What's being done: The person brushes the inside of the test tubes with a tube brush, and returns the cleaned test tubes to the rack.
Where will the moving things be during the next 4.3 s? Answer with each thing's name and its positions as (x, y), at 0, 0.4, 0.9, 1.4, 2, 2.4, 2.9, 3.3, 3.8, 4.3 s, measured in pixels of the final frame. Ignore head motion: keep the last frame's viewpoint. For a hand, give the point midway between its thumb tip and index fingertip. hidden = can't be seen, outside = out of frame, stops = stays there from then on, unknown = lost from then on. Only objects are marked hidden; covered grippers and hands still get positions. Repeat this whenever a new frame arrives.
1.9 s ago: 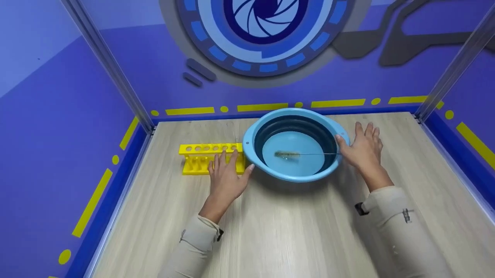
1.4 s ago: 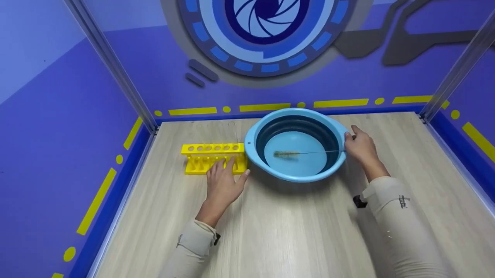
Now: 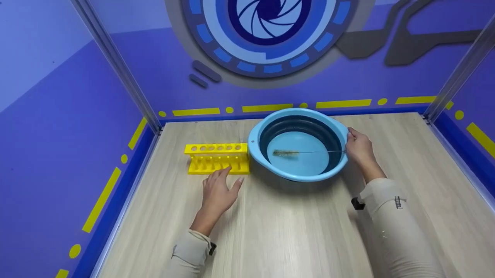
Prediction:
light blue collapsible basin: (299, 145) (298, 146) (297, 146) (297, 150) (296, 159) (295, 167) (293, 172) (293, 178) stops
wire-handled tube brush: (306, 152) (306, 152) (305, 153) (306, 156) (306, 165) (305, 172) (304, 177) (304, 183) stops
left hand: (239, 175) (239, 176) (238, 177) (239, 177) (237, 174) (235, 177) (234, 177) (234, 178) (232, 179) (230, 179)
right hand: (352, 132) (351, 132) (349, 131) (349, 135) (349, 143) (348, 149) (349, 154) (348, 159) (349, 159) (342, 158)

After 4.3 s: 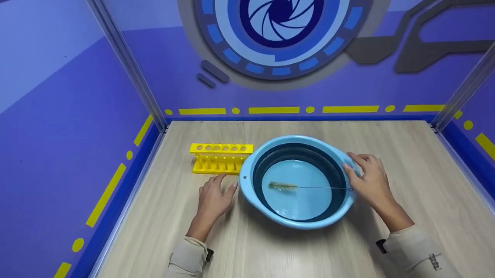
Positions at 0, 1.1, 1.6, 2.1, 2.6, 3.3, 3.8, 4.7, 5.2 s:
wire-handled tube brush: (309, 188) (313, 183) (320, 186) (321, 184) (319, 185) (320, 179) (323, 178) (325, 171) (333, 163)
clear glass test tube: (207, 147) (207, 147) (207, 147) (208, 145) (208, 143) (208, 136) (208, 129) (254, 156) (253, 158)
left hand: (234, 180) (227, 175) (216, 152) (218, 146) (219, 145) (217, 139) (215, 131) (256, 158) (255, 160)
right hand: (348, 164) (350, 186) (361, 191) (363, 191) (359, 196) (356, 186) (361, 185) (369, 182) (384, 179)

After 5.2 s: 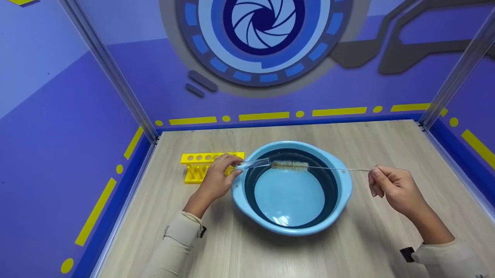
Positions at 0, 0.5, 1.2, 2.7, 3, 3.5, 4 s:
wire-handled tube brush: (323, 168) (322, 166) (320, 171) (299, 173) (298, 173) (285, 173) (279, 172)
clear glass test tube: (243, 166) (243, 166) (243, 169) (253, 170) (255, 170) (262, 169) (261, 170)
left hand: (246, 168) (247, 169) (247, 170) (261, 172) (265, 171) (276, 171) (276, 171)
right hand: (373, 181) (373, 183) (371, 186) (346, 186) (345, 185) (333, 188) (327, 188)

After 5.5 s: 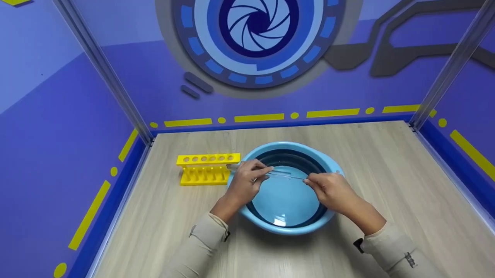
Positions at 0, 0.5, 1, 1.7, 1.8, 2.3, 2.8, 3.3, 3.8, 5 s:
left hand: (274, 173) (273, 173) (276, 174) (275, 176) (276, 178) (277, 175) (277, 175) (275, 175) (274, 172) (271, 183)

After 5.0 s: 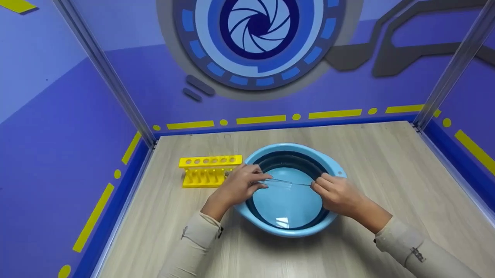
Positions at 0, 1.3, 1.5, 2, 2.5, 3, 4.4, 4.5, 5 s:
wire-handled tube brush: (270, 181) (284, 184) (285, 183) (289, 182) (302, 179) (304, 179) (290, 177) (288, 176) (271, 180)
clear glass test tube: (258, 179) (249, 181) (249, 180) (247, 178) (234, 177) (234, 175) (244, 174) (244, 173) (258, 177)
left hand: (273, 185) (261, 185) (260, 184) (257, 181) (245, 180) (245, 176) (255, 175) (256, 174) (271, 179)
right hand: (315, 188) (327, 191) (329, 190) (336, 189) (350, 186) (352, 187) (336, 185) (335, 184) (313, 194)

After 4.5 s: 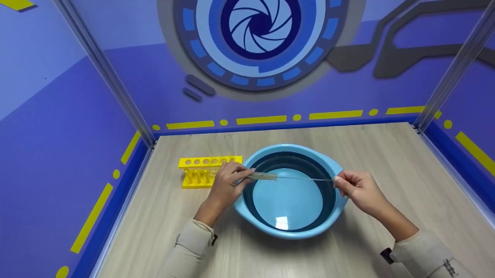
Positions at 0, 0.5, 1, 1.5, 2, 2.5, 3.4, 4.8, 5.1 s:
wire-handled tube brush: (289, 178) (272, 182) (271, 182) (274, 185) (267, 175) (270, 181) (266, 183) (276, 184) (279, 182)
clear glass test tube: (244, 175) (259, 178) (260, 179) (261, 184) (257, 174) (260, 180) (256, 180) (253, 181) (250, 178)
left hand: (256, 176) (272, 180) (275, 182) (275, 190) (272, 177) (275, 183) (274, 183) (267, 185) (264, 181)
right hand: (336, 186) (314, 196) (311, 195) (314, 191) (311, 188) (312, 191) (308, 195) (320, 195) (322, 198)

